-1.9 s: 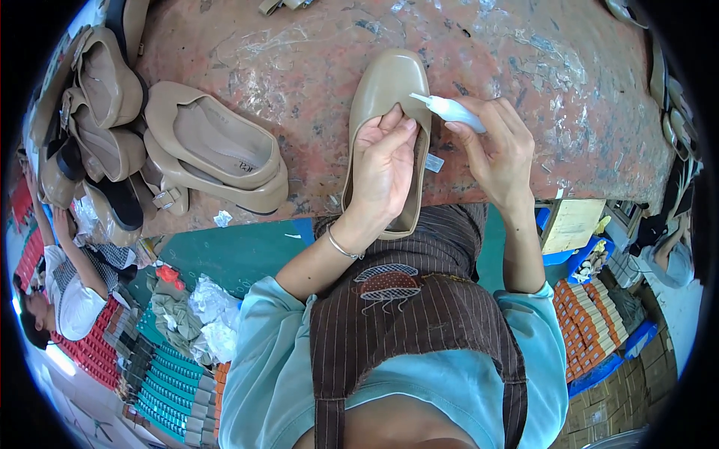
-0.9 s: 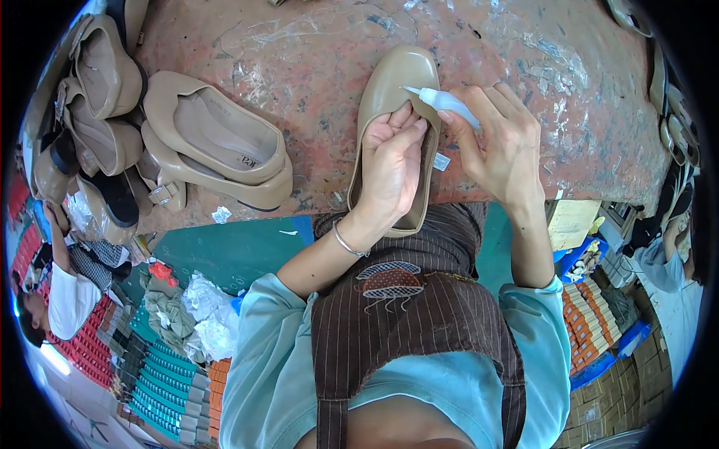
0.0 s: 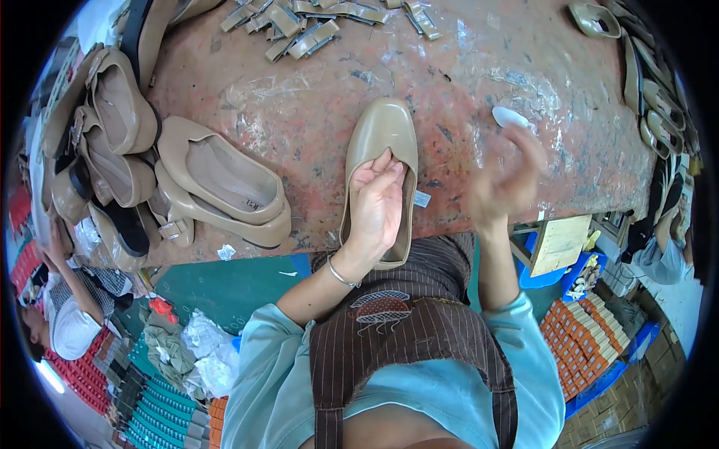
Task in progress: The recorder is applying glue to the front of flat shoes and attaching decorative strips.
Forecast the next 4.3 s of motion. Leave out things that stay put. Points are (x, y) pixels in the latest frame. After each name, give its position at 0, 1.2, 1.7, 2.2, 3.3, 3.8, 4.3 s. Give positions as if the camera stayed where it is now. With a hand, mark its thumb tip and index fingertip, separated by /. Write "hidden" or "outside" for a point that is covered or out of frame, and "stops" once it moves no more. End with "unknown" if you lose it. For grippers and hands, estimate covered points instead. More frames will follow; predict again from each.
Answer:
beige flat shoe: (380, 182) (382, 180) (351, 204) hidden hidden hidden hidden
beige flat shoe: (220, 171) (220, 171) (220, 171) (235, 152) (382, 181) stops
small white glue bottle: (511, 118) (511, 118) (511, 118) (511, 118) (446, 144) (427, 150) (429, 147)
beige decorative strip with buckle: hidden (392, 132) (334, 215) hidden hidden hidden hidden
left hand: (393, 165)/(388, 155) (395, 147)/(402, 132) (315, 194)/(327, 165) unknown
right hand: (477, 129)/(504, 110) (407, 130)/(416, 128) (417, 140)/(412, 130) (270, 195)/(277, 187) (447, 152)/(454, 137) (432, 159)/(437, 143) (434, 157)/(440, 147)

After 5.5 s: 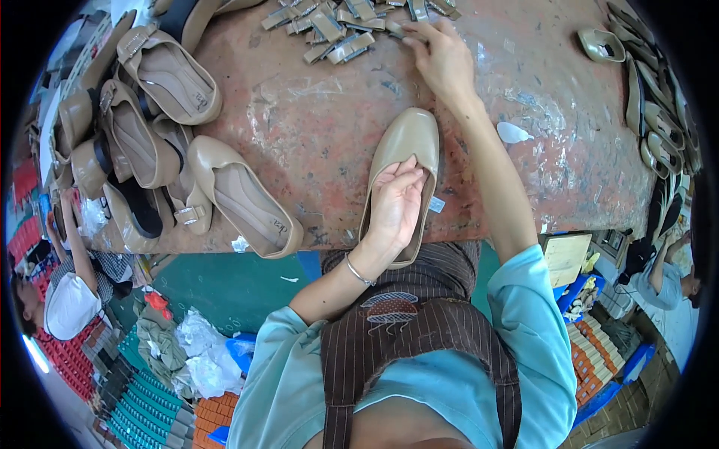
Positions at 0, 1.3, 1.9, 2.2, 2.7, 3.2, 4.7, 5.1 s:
beige flat shoe: (401, 185) (386, 198) (101, 77) hidden hidden hidden hidden hidden
beige flat shoe: (244, 196) (244, 196) (244, 196) (242, 200) (385, 214) (386, 206) stops
small white glue bottle: (513, 134) (513, 134) (513, 134) (513, 134) (498, 156) (438, 179) (473, 152) (466, 103)
beige decorative strip with buckle: (397, 30) (416, 150) hidden hidden hidden hidden hidden hidden
left hand: (414, 171)/(410, 161) (410, 152)/(419, 149) (50, 91)/(73, 68) (233, 214)/(209, 202) (364, 233)/(354, 194) (402, 187)/(403, 171) (409, 197)/(407, 173) (400, 198)/(394, 191)
right hand: (419, 41)/(418, 31) (430, 157)/(442, 142) (503, 176)/(512, 171) (506, 142)/(530, 129) (488, 160)/(497, 154) (438, 189)/(441, 172) (471, 162)/(472, 148) (472, 115)/(474, 94)

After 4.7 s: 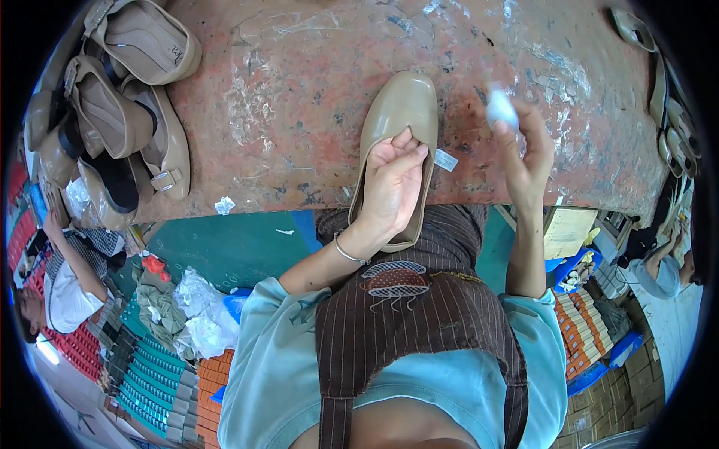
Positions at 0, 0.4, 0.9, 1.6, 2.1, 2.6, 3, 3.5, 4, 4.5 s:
beige flat shoe: (397, 161) (393, 161) (397, 160) (393, 162) (394, 162) (392, 162) (393, 161) (394, 160) (193, 137) (66, 72)
small white glue bottle: (501, 110) (495, 55) (495, 55) (495, 55) (495, 55) (495, 55) (495, 55) (495, 55) (493, 60) outside
beige decorative strip with buckle: hidden hidden outside (406, 116) (406, 115) (405, 114) (405, 115) (414, 116) (240, 44) hidden
left hand: (421, 153)/(420, 125) (410, 153)/(403, 145) (398, 151)/(393, 135) (410, 141)/(415, 116) (409, 140)/(417, 120) (407, 139)/(414, 120) (403, 121)/(414, 112) (405, 112)/(413, 104) (178, 163)/(170, 155) (163, 104)/(129, 68)
right hand: (495, 122)/(498, 106) (497, 70)/(501, 47) outside (421, 119)/(429, 112) (420, 117)/(428, 112) (418, 114)/(427, 112) (419, 116)/(438, 97) (425, 120)/(435, 88) (489, 71)/(503, 61) outside

